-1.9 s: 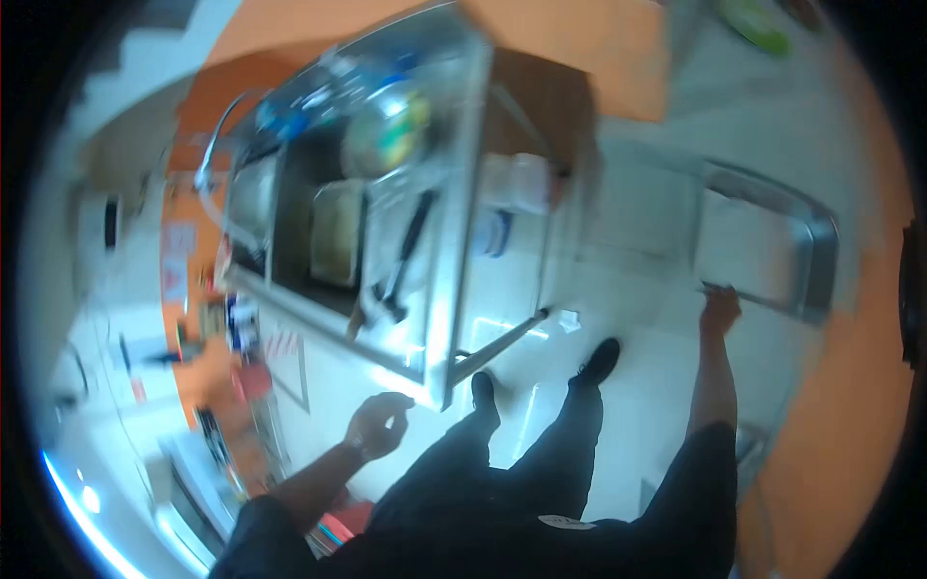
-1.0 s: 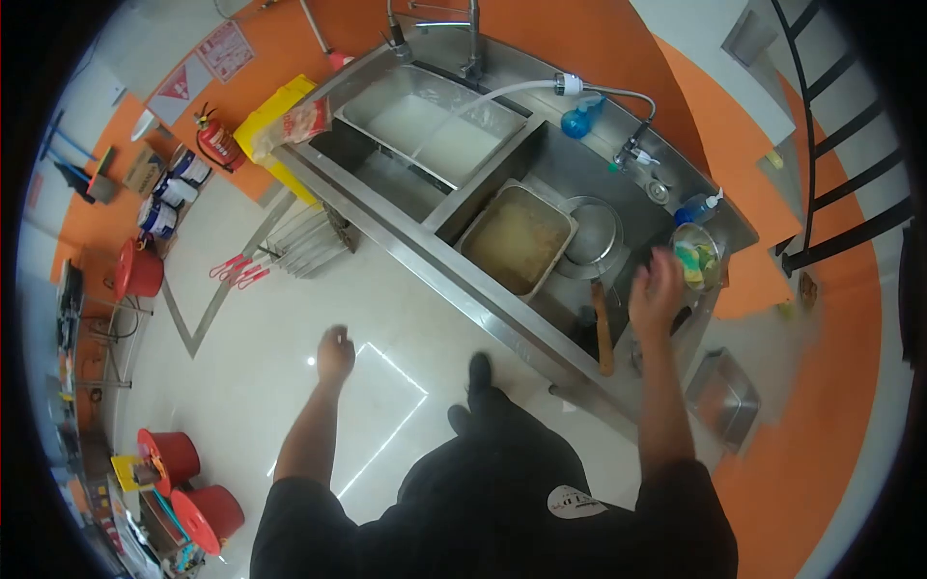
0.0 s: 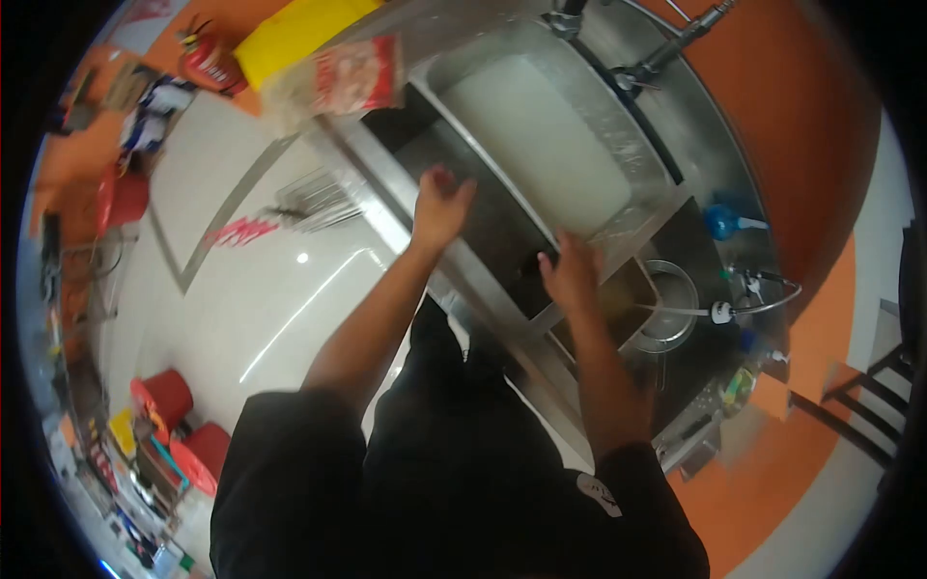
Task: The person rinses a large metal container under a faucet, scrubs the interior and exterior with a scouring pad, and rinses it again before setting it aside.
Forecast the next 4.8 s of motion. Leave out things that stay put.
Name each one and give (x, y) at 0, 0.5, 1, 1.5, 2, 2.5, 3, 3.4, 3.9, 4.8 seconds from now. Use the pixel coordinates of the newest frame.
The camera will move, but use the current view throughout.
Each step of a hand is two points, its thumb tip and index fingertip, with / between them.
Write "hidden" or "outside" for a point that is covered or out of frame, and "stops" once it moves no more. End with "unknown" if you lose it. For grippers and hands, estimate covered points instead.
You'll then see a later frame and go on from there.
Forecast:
large steel pan: (539, 133) (539, 127) (554, 141) (554, 141) (554, 141) (549, 147) (555, 142) (559, 162) (599, 234) (708, 303)
green and yellow sponge: (739, 385) (739, 385) (739, 385) (739, 385) (734, 378) (763, 391) (644, 252) (632, 267) (606, 308) (619, 294)
left hand: (464, 182)/(437, 169) (466, 107)/(453, 107) (493, 122)/(493, 90) (570, 203)/(569, 182) (512, 199)/(516, 182) (501, 158)/(494, 122) (427, 59)/(425, 60) (420, 49)/(407, 56) (528, 154)/(504, 100) (786, 479)/(817, 446)
right hand: (549, 250)/(566, 233) (556, 168)/(571, 175) (563, 209)/(567, 196) (707, 370)/(707, 371) (723, 375)/(732, 371) (762, 381)/(766, 379) (626, 239)/(641, 241) (623, 274)/(640, 270) (598, 307)/(608, 301) (608, 298)/(628, 285)

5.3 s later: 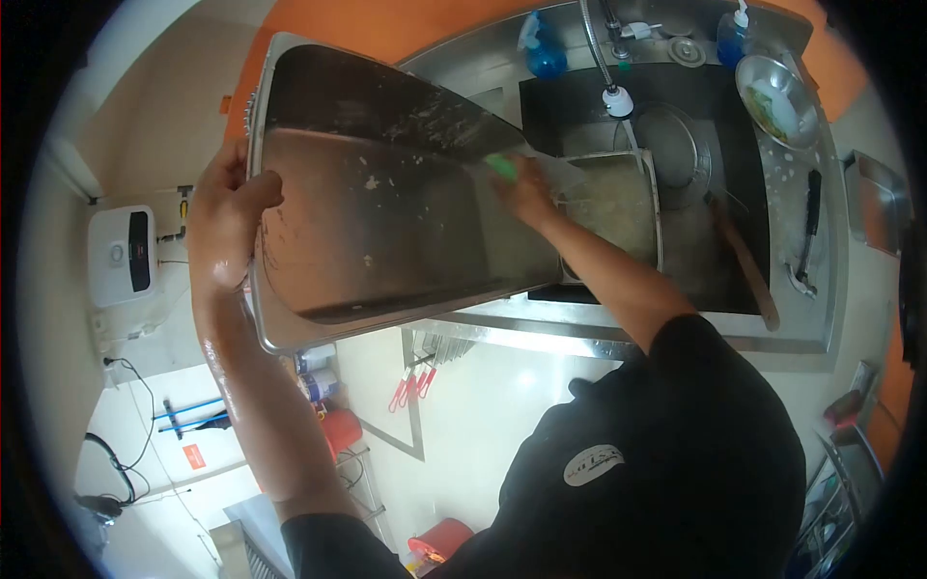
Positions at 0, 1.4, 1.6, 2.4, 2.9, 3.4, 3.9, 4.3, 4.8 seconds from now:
large steel pan: (398, 203) (354, 225) (351, 231) (363, 227) (355, 228) (365, 228) (417, 253) (463, 260) (470, 262)
green and yellow sponge: (501, 168) hidden hidden (491, 231) (404, 218) (299, 209) (682, 155) (780, 100) (780, 100)
left hand: (266, 185)/(275, 157) (271, 206)/(266, 194) (271, 208)/(266, 201) (256, 234)/(251, 206) (255, 244)/(253, 216) (241, 260)/(243, 240) (301, 337)/(300, 322) (353, 372)/(350, 358) (389, 346)/(381, 338)
right hand: (490, 171)/(505, 152) (460, 125)/(423, 131) (482, 129)/(449, 131) (502, 221)/(485, 207) (427, 308)/(417, 301) (302, 224)/(302, 210) (677, 151)/(678, 145) (707, 143)/(702, 130) (697, 245)/(703, 229)

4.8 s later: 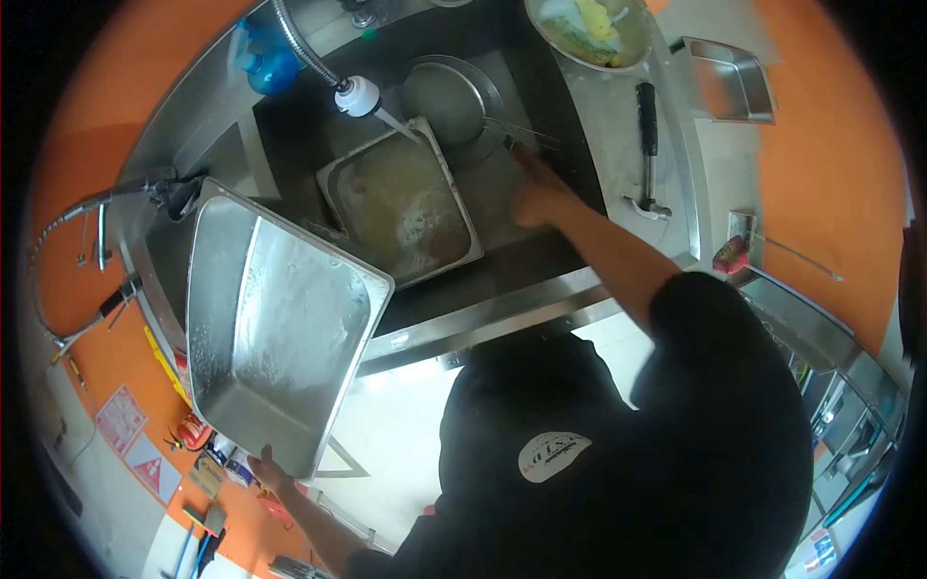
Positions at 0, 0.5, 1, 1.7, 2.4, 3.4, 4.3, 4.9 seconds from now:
large steel pan: (282, 330) (300, 302) (275, 362) (256, 379) (286, 324) (266, 376) (264, 385) (250, 403)
steel wool scourer: hidden hidden (276, 256) (278, 365) (293, 367) (314, 371) (273, 220) (297, 415)
left hand: (267, 445)/(257, 439) (272, 441)/(258, 432) (227, 403)/(216, 398) (227, 395)/(220, 384) (215, 366)/(229, 365) (221, 406)/(217, 401) (224, 410)/(219, 405) (212, 434)/(204, 432)
right hand: (509, 202)/(511, 180) (506, 195)/(508, 184) (248, 257)/(253, 219) (285, 369)/(273, 363) (284, 366)/(286, 347) (322, 359)/(304, 369) (271, 226)/(270, 227) (307, 413)/(297, 421)

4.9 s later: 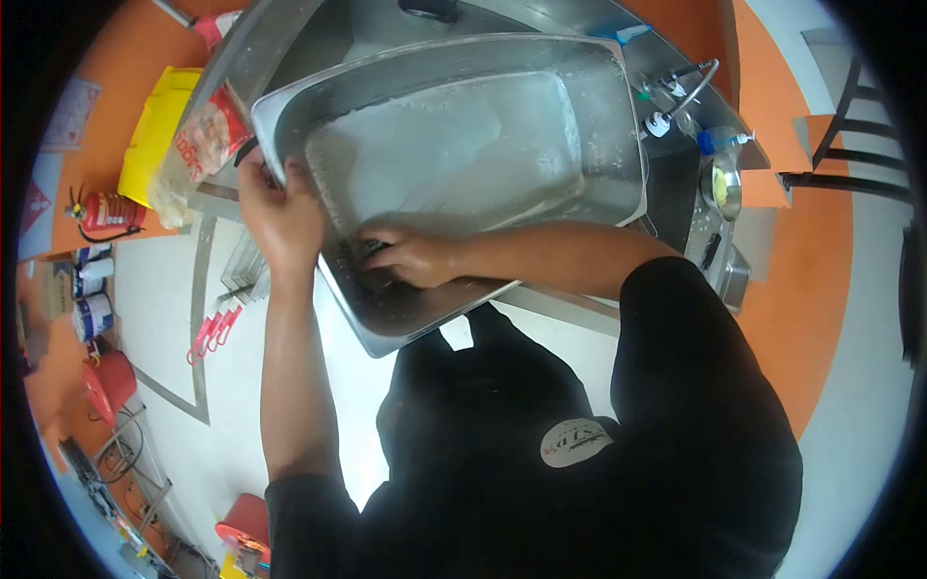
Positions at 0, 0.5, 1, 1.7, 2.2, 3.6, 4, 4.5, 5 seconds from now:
large steel pan: (452, 174) (398, 160) (372, 170) (354, 210) (366, 230) (340, 234) (392, 143) (500, 82) (665, 84)
steel wool scourer: (375, 258) (392, 238) (456, 172) (460, 150) (367, 243) (493, 201) (464, 225) (493, 211) (484, 135)
left hand: (291, 155)/(278, 143) (213, 237)/(187, 238) (205, 273)/(172, 274) (228, 329)/(185, 332) (260, 330)/(213, 332) (164, 312)/(120, 279) unknown
right hand: (392, 265)/(367, 265) (402, 242)/(401, 235) (468, 164)/(469, 163) (462, 151)/(468, 151) (396, 262)/(394, 256) (501, 208)/(488, 200) (477, 233)/(465, 221) (506, 228)/(484, 210) (486, 135)/(482, 133)

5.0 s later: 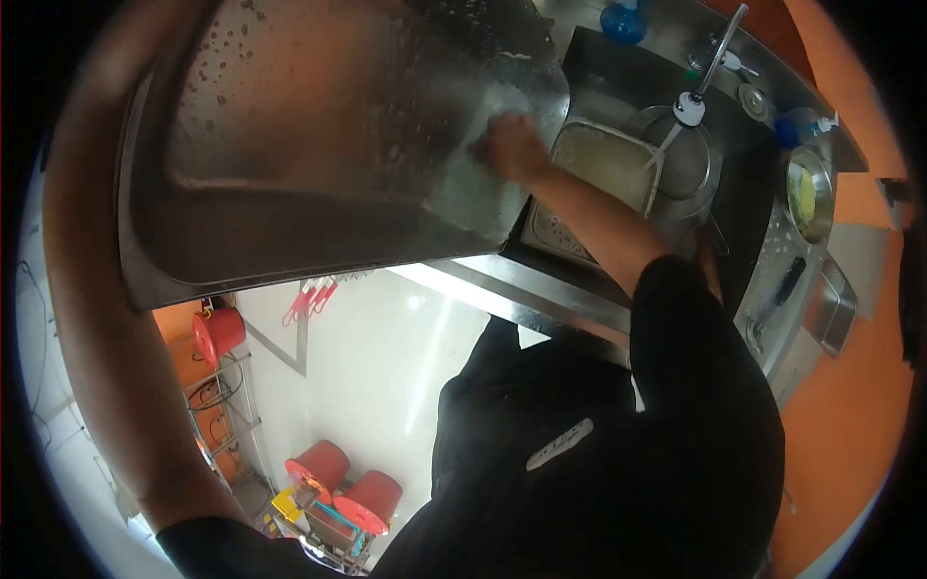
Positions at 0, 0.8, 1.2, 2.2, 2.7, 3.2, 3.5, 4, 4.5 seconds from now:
large steel pan: (348, 130) (289, 171) (301, 165) (342, 135) (325, 139) (296, 144) (333, 110) (331, 86) (323, 83)
steel wool scourer: (482, 148) (478, 155) (473, 165) (491, 150) hidden hidden hidden hidden hidden
right hand: (482, 148)/(482, 145) (478, 157)/(480, 155) (478, 163)/(478, 160) (507, 158)/(494, 146) outside outside (516, 71)/(488, 52) outside outside

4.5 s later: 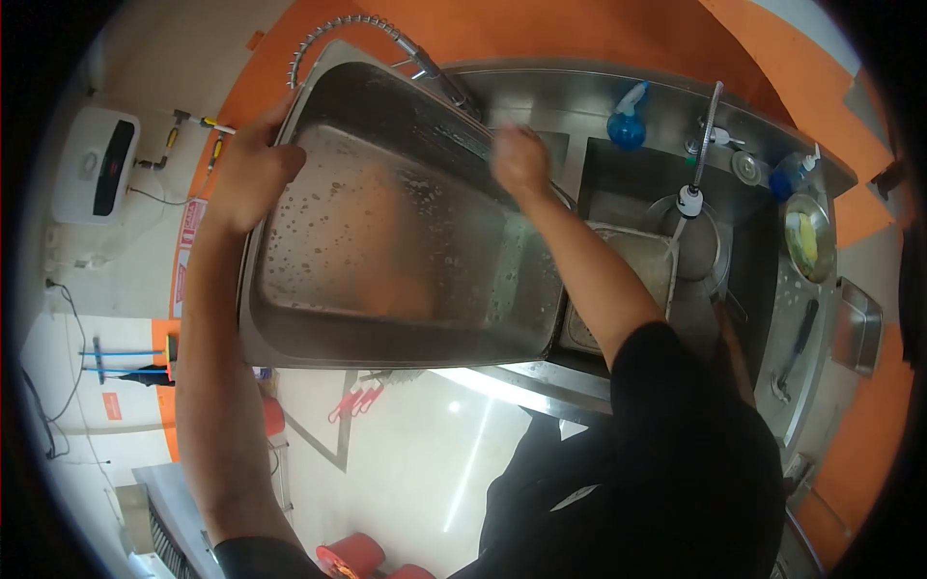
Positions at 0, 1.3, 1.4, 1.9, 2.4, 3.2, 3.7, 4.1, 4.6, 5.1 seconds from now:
large steel pan: (398, 224) (432, 242) (430, 238) (420, 242) (425, 235) (393, 255) (387, 273) (412, 273) (404, 278) (402, 274)
steel wool scourer: hidden (374, 148) (340, 134) (324, 237) (296, 148) (278, 329) (505, 354) (412, 339) (508, 254) (444, 295)
left hand: (294, 146)/(304, 84) (309, 102)/(304, 96) (303, 99)/(301, 93) (302, 103)/(299, 98) (288, 105)/(288, 94) (278, 120)/(280, 104) (271, 133)/(271, 130) (262, 129)/(265, 101) (265, 117)/(271, 104) (255, 130)/(255, 102)
right hand: (499, 125)/(496, 128) (334, 140)/(368, 138) (302, 126)/(343, 119) (339, 225)/(327, 207) (299, 136)/(284, 136) (282, 353)/(281, 339) (505, 358)/(503, 357) (419, 346)/(413, 348) (507, 263)/(507, 238) (453, 288)/(449, 281)

